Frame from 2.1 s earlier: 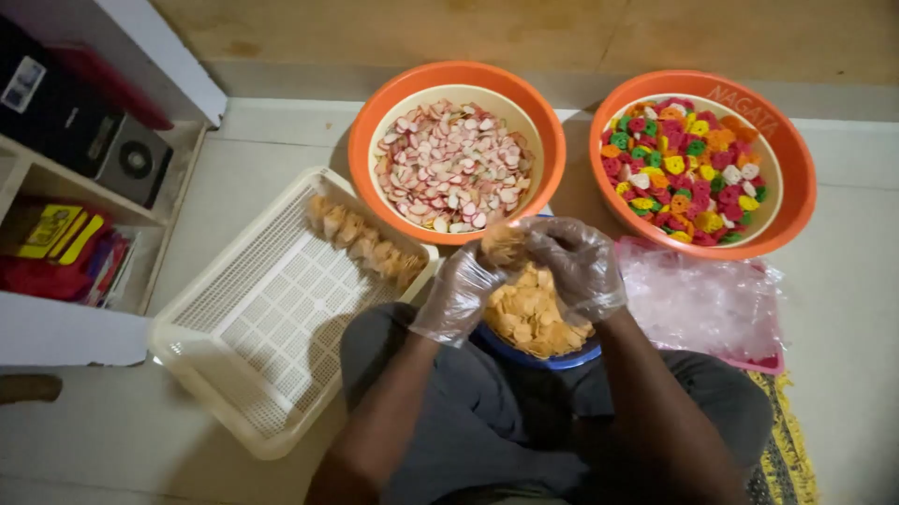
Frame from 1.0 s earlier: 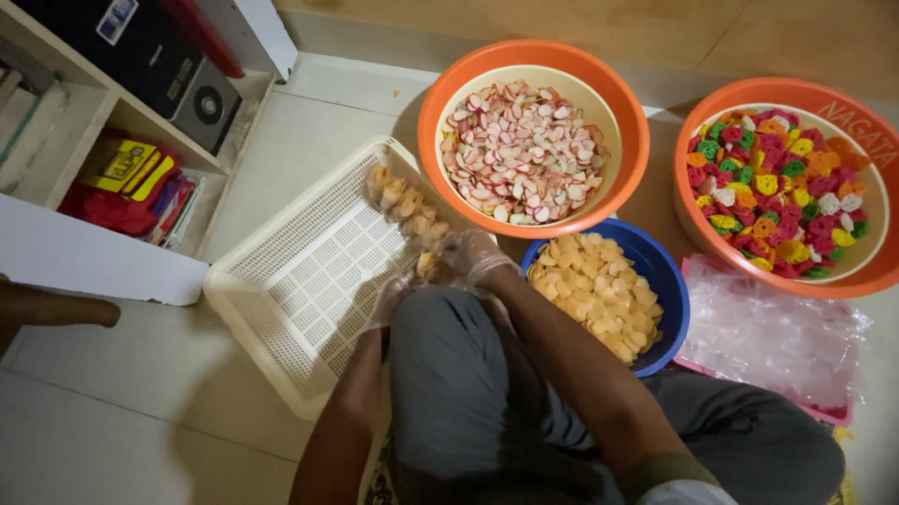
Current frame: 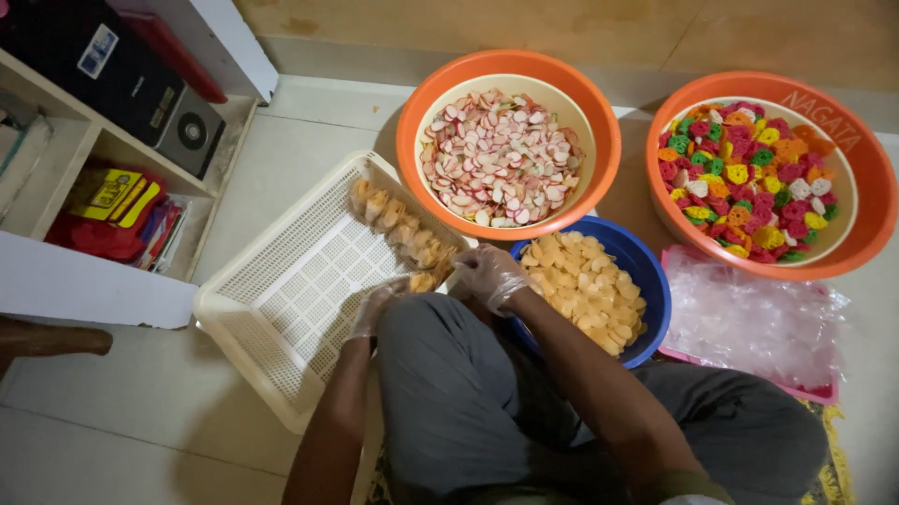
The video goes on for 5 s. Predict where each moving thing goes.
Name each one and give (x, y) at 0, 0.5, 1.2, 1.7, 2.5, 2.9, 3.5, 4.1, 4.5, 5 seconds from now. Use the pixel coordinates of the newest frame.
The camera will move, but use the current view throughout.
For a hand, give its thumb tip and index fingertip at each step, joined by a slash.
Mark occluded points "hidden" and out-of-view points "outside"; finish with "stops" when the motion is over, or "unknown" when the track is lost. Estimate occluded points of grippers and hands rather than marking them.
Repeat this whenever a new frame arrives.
small clear plastic bag: hidden hidden hidden hidden (776, 311) (808, 301) (630, 281) (594, 258) stops
left hand: (411, 280)/(410, 275) (411, 240)/(404, 221) (627, 297)/(628, 276) (612, 294)/(615, 280) (610, 296)/(613, 284) (613, 293)/(615, 281) (625, 281)/(619, 257) (566, 237)/(560, 237) (552, 230)/(551, 238) (562, 239)/(556, 242)
right hand: (455, 272)/(456, 264) (534, 263)/(532, 256) (716, 303)/(718, 291) (793, 292)/(816, 279) (815, 298)/(808, 302) (870, 277)/(861, 275) (650, 261)/(643, 264) (625, 249)/(605, 263) (596, 283)/(591, 278) (600, 270)/(593, 275)

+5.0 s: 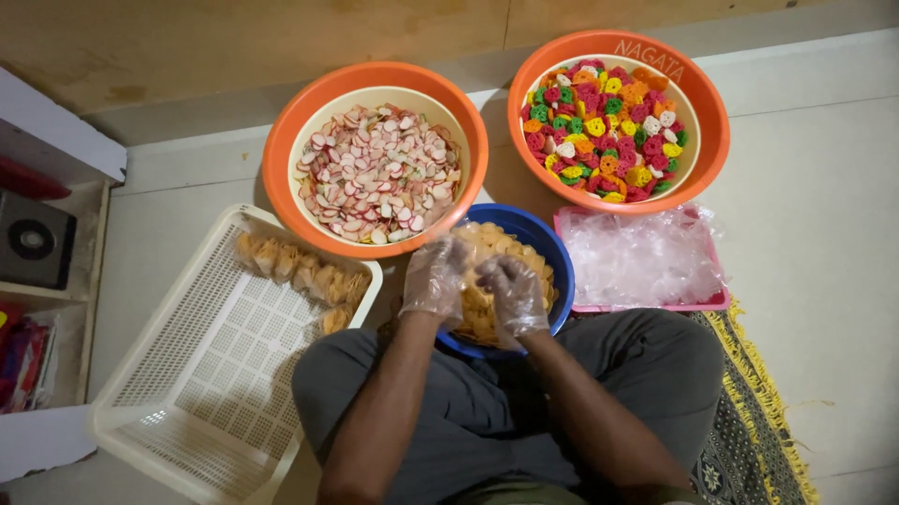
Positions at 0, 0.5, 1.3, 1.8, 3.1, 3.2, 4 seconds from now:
small clear plastic bag: (475, 252) (493, 249) (497, 264) (493, 262) (481, 256) stops
left hand: (448, 240)/(444, 245) (455, 243)/(446, 238) (451, 236)/(456, 245) (461, 235)/(459, 254) (439, 226)/(448, 246) (436, 227)/(445, 248) (428, 238)/(451, 261)
right hand: (484, 263)/(482, 268) (536, 247)/(531, 260) (538, 266)/(523, 263) (530, 268)/(525, 272) (520, 254)/(522, 251) (525, 253)/(525, 247) (503, 260)/(513, 234)

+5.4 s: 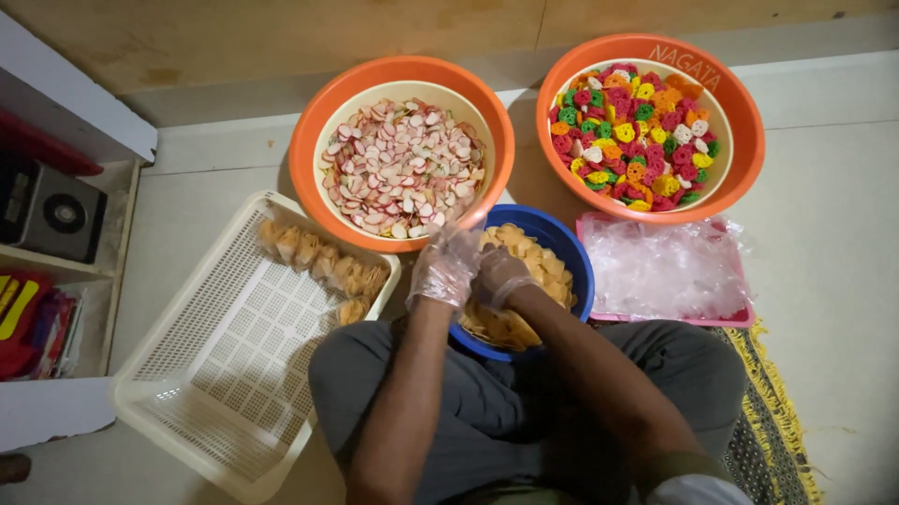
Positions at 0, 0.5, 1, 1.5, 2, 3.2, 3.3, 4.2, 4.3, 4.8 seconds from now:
small clear plastic bag: (461, 241) (465, 242) (468, 242) (487, 251) (502, 253) (500, 257) (497, 254) (471, 243) stops
handful of tan chips: hidden hidden (513, 266) (552, 221) (532, 242) hidden hidden hidden hidden hidden
left hand: (458, 234)/(456, 234) (462, 240)/(460, 242) (466, 240)/(464, 242) (453, 248)/(469, 246) (471, 244)/(484, 246) (482, 234)/(483, 251) (474, 232)/(480, 245) (442, 229)/(463, 234) (443, 232)/(460, 234) (444, 243)/(451, 244)
right hand: (469, 274)/(480, 262) (494, 278)/(506, 276) (500, 265)/(509, 255) (562, 209)/(566, 196) (530, 236)/(533, 233) (559, 197)/(553, 202) (553, 205)/(544, 220) (495, 309)/(499, 301) (496, 303)/(499, 296) (525, 287)/(513, 270)

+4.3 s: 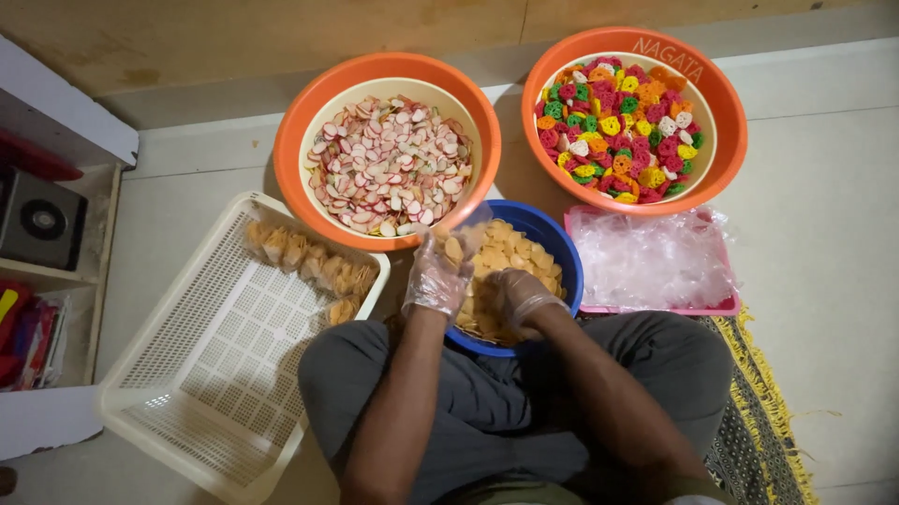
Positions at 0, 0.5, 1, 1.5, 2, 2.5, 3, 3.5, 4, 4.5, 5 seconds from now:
small clear plastic bag: (458, 240) (457, 243) (469, 249) (484, 250) (488, 248) (485, 245) (473, 254) (470, 245) stops
handful of tan chips: hidden (510, 273) (539, 225) (519, 222) (507, 235) hidden hidden hidden hidden hidden hidden
left hand: (431, 230)/(447, 232) (431, 242)/(438, 242) (438, 238)/(451, 243) (447, 242)/(468, 248) (455, 229)/(469, 241) (455, 228)/(467, 239) (450, 228)/(468, 242) (441, 229)/(459, 231) stops
right hand: (485, 299)/(488, 293) (514, 283)/(501, 266) (532, 216)/(538, 216) (515, 214)/(513, 207) (512, 218)/(512, 221) (514, 202)/(514, 206) (512, 247)/(519, 238) (482, 291)/(504, 273) (475, 307)/(490, 289) (490, 290)/(486, 288) (499, 302)/(511, 299)

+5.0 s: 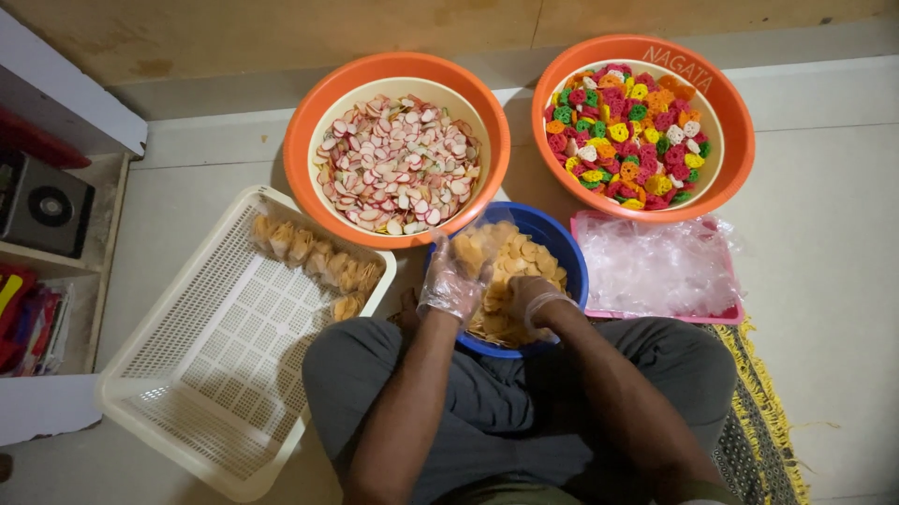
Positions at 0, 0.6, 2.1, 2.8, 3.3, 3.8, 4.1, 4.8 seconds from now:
handful of tan chips: hidden (521, 279) (533, 210) (496, 247) hidden hidden hidden hidden
left hand: (445, 233)/(465, 236) (443, 232)/(465, 236) (460, 229)/(482, 238) (459, 226)/(475, 241) (466, 223)/(474, 244) (442, 220)/(470, 223) (476, 219)/(470, 228) (446, 231)/(464, 237)
right hand: (504, 304)/(516, 302) (529, 293)/(525, 289) (531, 210)/(536, 204) (504, 257)/(498, 234) (483, 265)/(482, 252) (517, 310)/(517, 291) (473, 337)/(496, 309) (493, 309)/(502, 307)

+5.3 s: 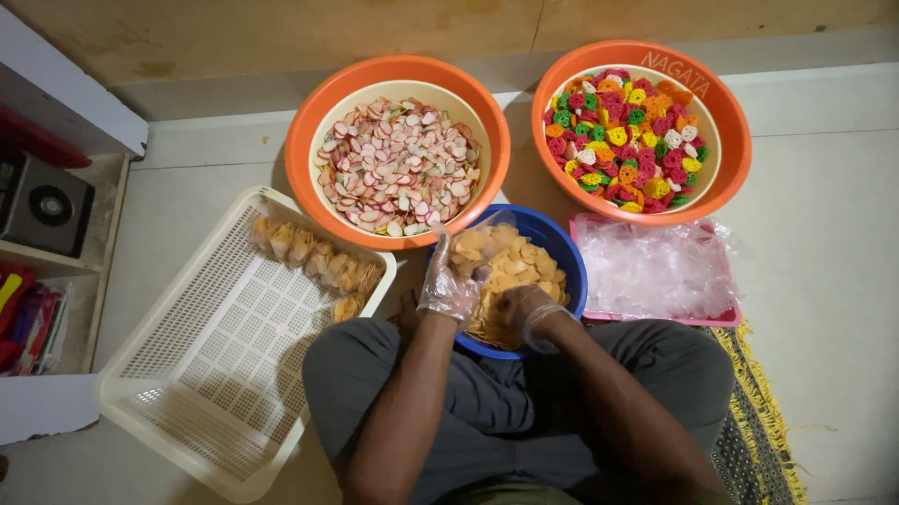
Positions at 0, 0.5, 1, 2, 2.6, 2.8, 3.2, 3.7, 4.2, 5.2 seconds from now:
left hand: (447, 236)/(459, 240) (447, 230)/(457, 236) (453, 237)/(465, 240) (461, 237)/(472, 242) (473, 232)/(481, 243) (469, 234)/(470, 253) (442, 235)/(455, 241) (451, 227)/(464, 216) (442, 232)/(463, 236) (467, 239)/(463, 250)
right hand: (503, 312)/(506, 310) (511, 292)/(513, 291) (545, 220)/(545, 220) (518, 231)/(516, 235) (507, 260)/(499, 249) (486, 263)/(483, 248) (511, 213)/(510, 215) (445, 312)/(471, 291) (470, 319)/(484, 309) (531, 245)/(532, 232)

